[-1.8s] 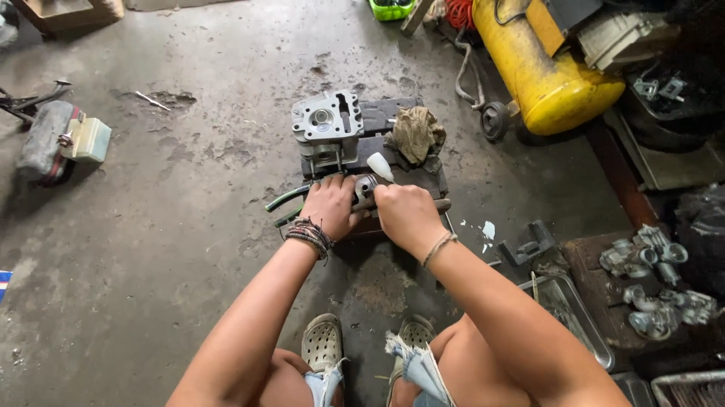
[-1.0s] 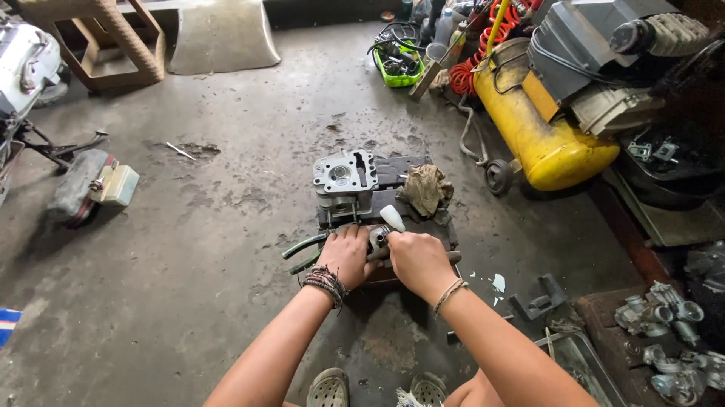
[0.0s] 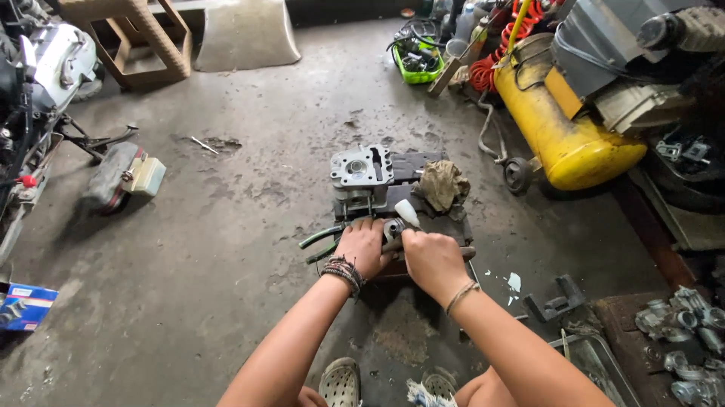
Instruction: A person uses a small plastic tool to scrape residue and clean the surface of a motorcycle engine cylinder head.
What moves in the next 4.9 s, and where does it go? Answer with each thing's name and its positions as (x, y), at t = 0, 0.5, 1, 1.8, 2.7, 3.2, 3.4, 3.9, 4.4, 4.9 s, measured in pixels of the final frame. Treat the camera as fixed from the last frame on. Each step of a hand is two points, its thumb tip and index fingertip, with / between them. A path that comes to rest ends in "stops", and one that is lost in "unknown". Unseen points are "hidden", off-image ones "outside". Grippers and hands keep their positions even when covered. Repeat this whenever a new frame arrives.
right hand: (414, 250)/(414, 251) (412, 247)/(417, 251) (411, 244)/(416, 249) (410, 241)/(415, 245) (410, 239)/(408, 232) (408, 235)/(410, 239) (412, 241)/(415, 245) (408, 235)/(411, 239) (413, 241)/(416, 248) (409, 237)/(413, 243)

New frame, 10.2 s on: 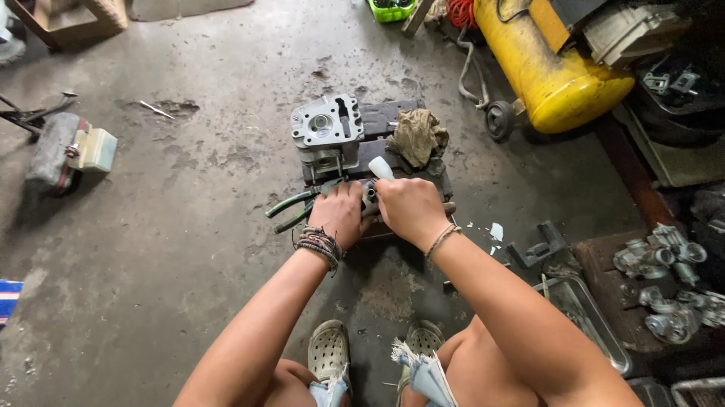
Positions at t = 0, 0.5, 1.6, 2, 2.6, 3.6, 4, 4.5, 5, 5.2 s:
thin scraping tool: (415, 198) (416, 199) (415, 179) (406, 189) (408, 194) hidden hidden hidden hidden hidden
right hand: (383, 195)/(388, 200) (391, 201)/(395, 205) (402, 178)/(399, 170) (399, 193)/(394, 183) (389, 196)/(390, 190) (400, 195)/(404, 200) (399, 186)/(401, 191) (392, 190)/(400, 195) stops

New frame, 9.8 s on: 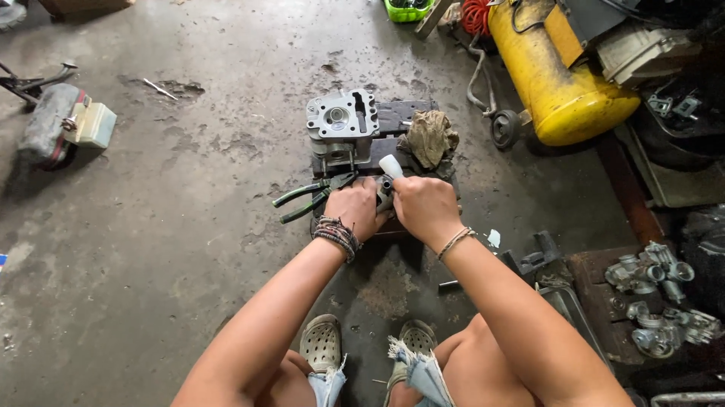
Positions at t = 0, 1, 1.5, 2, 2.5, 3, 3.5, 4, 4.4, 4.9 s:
thin scraping tool: hidden (409, 191) (407, 193) (404, 197) (405, 196) (408, 196) (411, 197) (414, 198) (437, 185) (437, 182)
left hand: (388, 215)/(368, 190) (386, 214)/(364, 193) (391, 212)/(364, 194) (391, 211)/(363, 194) (391, 211)/(364, 195) (390, 213)/(366, 193) (389, 212)/(368, 192) (387, 215)/(368, 191) (398, 213)/(366, 190) (377, 218)/(378, 168)
right hand: (398, 196)/(402, 198) (406, 196)/(405, 191) (403, 198)/(409, 195) (396, 205)/(398, 203) (398, 200)/(400, 197) (397, 202)/(405, 203) (400, 194)/(406, 193) (413, 199)/(413, 199) (429, 187)/(424, 181) (433, 180)/(426, 175)

